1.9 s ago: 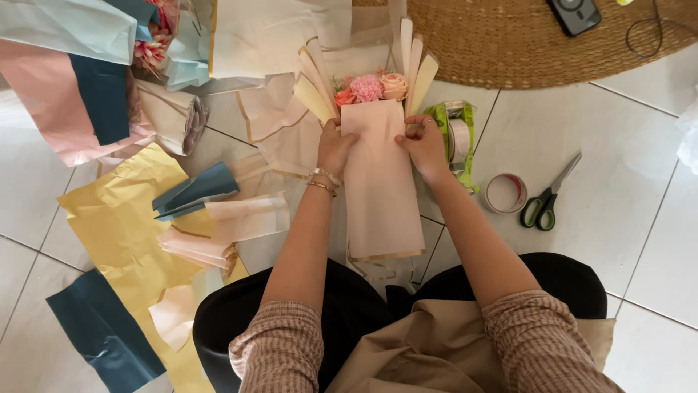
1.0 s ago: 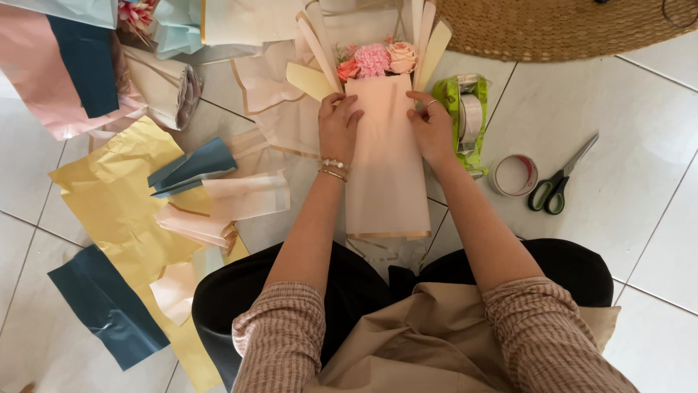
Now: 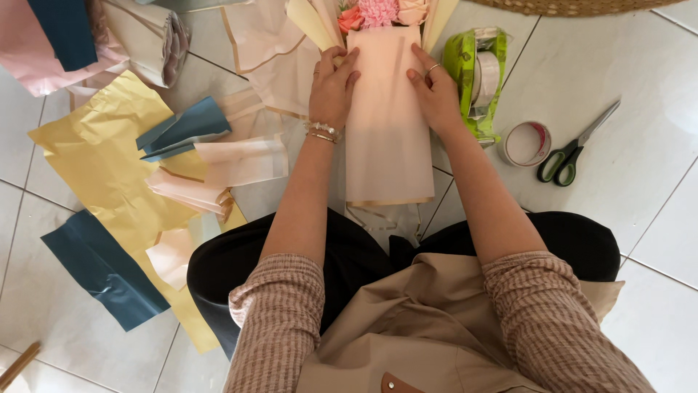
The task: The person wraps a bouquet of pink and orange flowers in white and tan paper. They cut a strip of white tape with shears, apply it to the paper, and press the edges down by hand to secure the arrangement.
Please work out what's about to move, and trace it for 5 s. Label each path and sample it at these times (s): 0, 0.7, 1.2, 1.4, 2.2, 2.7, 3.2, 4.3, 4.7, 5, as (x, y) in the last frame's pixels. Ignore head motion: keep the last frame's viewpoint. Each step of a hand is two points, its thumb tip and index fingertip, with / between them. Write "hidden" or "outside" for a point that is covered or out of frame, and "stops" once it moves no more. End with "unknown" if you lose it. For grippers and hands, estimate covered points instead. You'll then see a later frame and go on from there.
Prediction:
left hand: (354, 73)/(356, 51) (357, 76)/(359, 51) (354, 74)/(357, 50) (354, 75)/(358, 51) (356, 75)/(360, 49) (355, 75)/(360, 48) (355, 74)/(358, 44) (361, 74)/(351, 58) (358, 55)/(351, 54) (357, 71)/(350, 66)
right hand: (411, 72)/(416, 45) (418, 66)/(431, 58) (409, 85)/(421, 69) (409, 84)/(423, 76) (416, 87)/(412, 54) (415, 85)/(413, 44) (418, 84)/(406, 56) (418, 82)/(423, 59) (420, 70)/(427, 55) (415, 83)/(420, 67)

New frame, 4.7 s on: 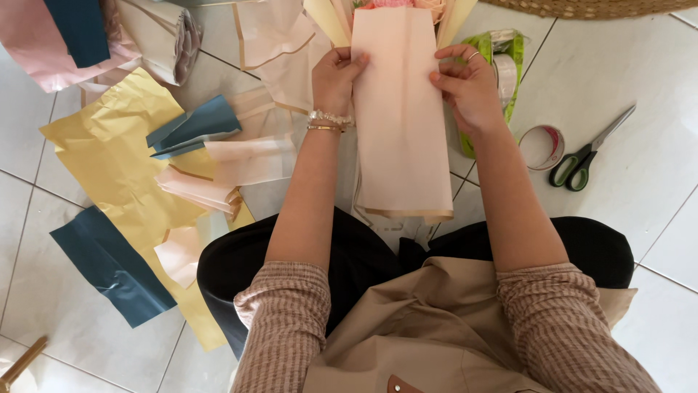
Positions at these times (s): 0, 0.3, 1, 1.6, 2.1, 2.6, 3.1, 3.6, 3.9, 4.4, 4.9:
folded pale pink wrapping paper with gold edge: (400, 112) (394, 121) (400, 120) (400, 117) (398, 112) (399, 114) (398, 114) (403, 118) (408, 114) (471, 257) outside
left hand: (368, 56)/(361, 55) (366, 72)/(359, 67) (374, 74)/(349, 58) (363, 69)/(367, 52) (366, 76)/(366, 51) (366, 76)/(366, 48) (360, 67)/(364, 44) (365, 66)/(363, 45) (362, 49)/(342, 17) (397, 233)/(396, 204) outside
right hand: (430, 73)/(438, 58) (425, 85)/(431, 69) (431, 85)/(430, 61) (435, 83)/(432, 48) (433, 82)/(432, 44) (432, 80)/(431, 43) (432, 77)/(435, 38) (436, 68)/(442, 38) (454, 63)/(470, 34) (581, 228)/(602, 217) (368, 392)/outside

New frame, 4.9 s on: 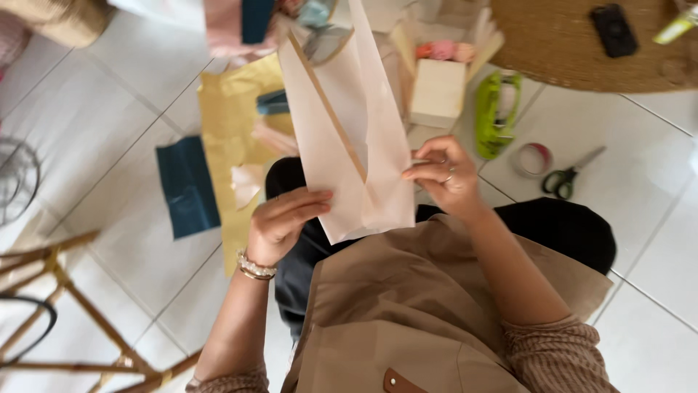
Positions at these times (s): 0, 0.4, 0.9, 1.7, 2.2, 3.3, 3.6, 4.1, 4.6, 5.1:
folded pale pink wrapping paper with gold edge: (351, 142) (291, 188) (295, 178) (295, 177) (296, 178) (296, 176) (293, 177) (294, 182) stops
left hand: (313, 203)/(332, 209) (284, 251)/(295, 244) (307, 236)/(301, 239) (319, 238)/(305, 225) (319, 239)/(316, 221) (318, 236)/(317, 219) (318, 238)/(315, 218) stops
right hand: (411, 171)/(407, 174) (345, 206)/(337, 212) (347, 209)/(342, 215) (340, 238)/(336, 217) (340, 237)/(328, 221) (508, 126)/(508, 130) (501, 136)/(504, 144) (498, 150)/(503, 156) (474, 154)/(477, 153) (313, 203)/(309, 174)

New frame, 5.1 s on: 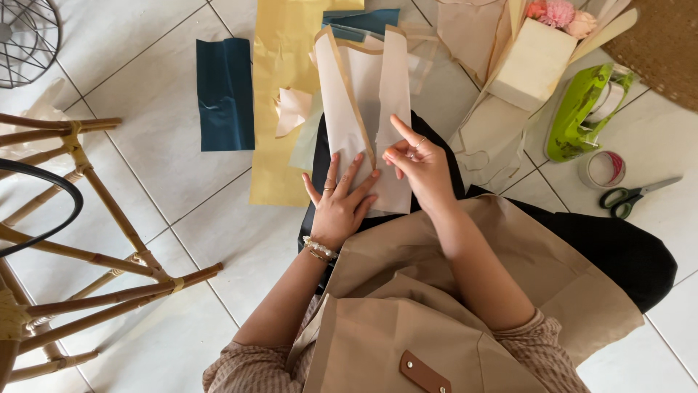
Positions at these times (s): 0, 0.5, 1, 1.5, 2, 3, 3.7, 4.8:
folded pale pink wrapping paper with gold edge: (365, 120) (364, 118) (366, 121) (366, 120) (366, 121) (375, 124) (549, 12) (615, 38)
right hand: (389, 152)/(395, 118) (375, 153)/(384, 149) (373, 150)/(378, 145) (377, 152)/(371, 143) (375, 155)/(369, 143) (434, 174)/(408, 161) (531, 101)/(535, 86) (601, 102)/(618, 87)

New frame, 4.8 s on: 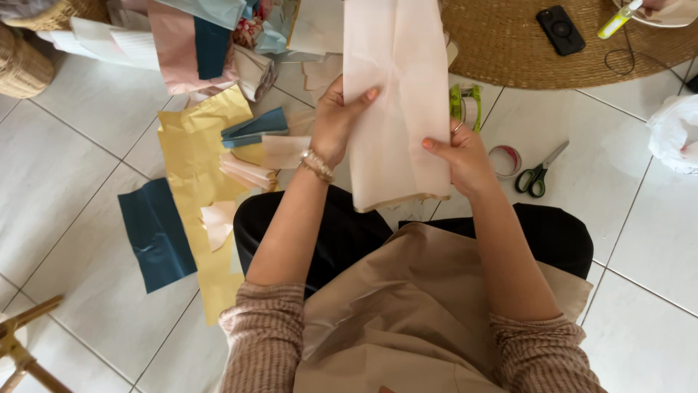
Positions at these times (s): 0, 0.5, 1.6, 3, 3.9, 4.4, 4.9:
folded pale pink wrapping paper with gold edge: (397, 98) (419, 102) (410, 114) (301, 111) (279, 117) stops
bouquet of pink and orange flowers: (449, 49) (449, 49) (449, 49) (449, 49) (426, 91) (430, 70) (454, 55)
green tape dispenser: (466, 109) (466, 109) (466, 109) (466, 109) (468, 116) (496, 120) (503, 129)
roll of white tape: (503, 162) (503, 162) (503, 162) (499, 158) (518, 137) (567, 130) (586, 150)
left hand: (378, 91)/(368, 82) (408, 116)/(406, 105) (390, 121)/(375, 96) (273, 120)/(263, 128) (425, 130)/(382, 103) (432, 110)/(385, 77) (421, 108)/(426, 35)
right hand: (420, 141)/(427, 125) (429, 99)/(437, 92) (461, 129)/(488, 121) (494, 171)/(498, 170) (463, 139)/(494, 139) (512, 131)/(543, 128) (532, 135)/(580, 143)

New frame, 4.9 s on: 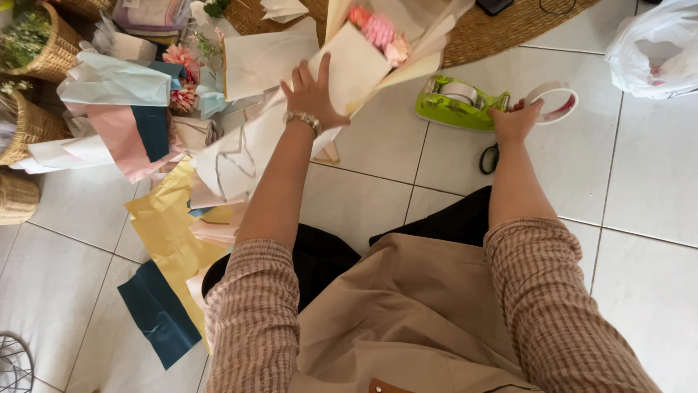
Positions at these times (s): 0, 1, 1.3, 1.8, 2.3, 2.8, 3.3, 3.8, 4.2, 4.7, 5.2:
bouquet of pink and orange flowers: (349, 72) (324, 139) stops
roll of white tape: (551, 104) (412, 162) (382, 207) (380, 193) (356, 198) (363, 198) (371, 203) (373, 239) (377, 242) (371, 238) (364, 229)
scissors with black and green handles: (492, 155) (492, 155) (492, 155) (492, 155) (492, 155) (492, 155) (492, 155) (492, 155) (492, 155) (502, 141) (549, 109)
left hand: (351, 126)/(327, 54) (374, 200)/(362, 162) (371, 211)/(362, 176) (377, 215)/(363, 194) (362, 203)/(339, 180) (343, 196)/(351, 188) (371, 211)/(359, 204) (377, 237)/(362, 229) (374, 237)/(363, 229) (377, 234)/(361, 213) (368, 233)/(356, 205)
right hand: (489, 105)/(543, 97) (411, 200)/(401, 186) (404, 237)/(406, 230) (391, 191)/(378, 185) (382, 192)/(378, 221) (381, 207)/(379, 188) (376, 218)/(377, 202) (366, 250)/(376, 238) (415, 185)/(419, 178) (500, 156)/(510, 154) (533, 124)/(547, 136)

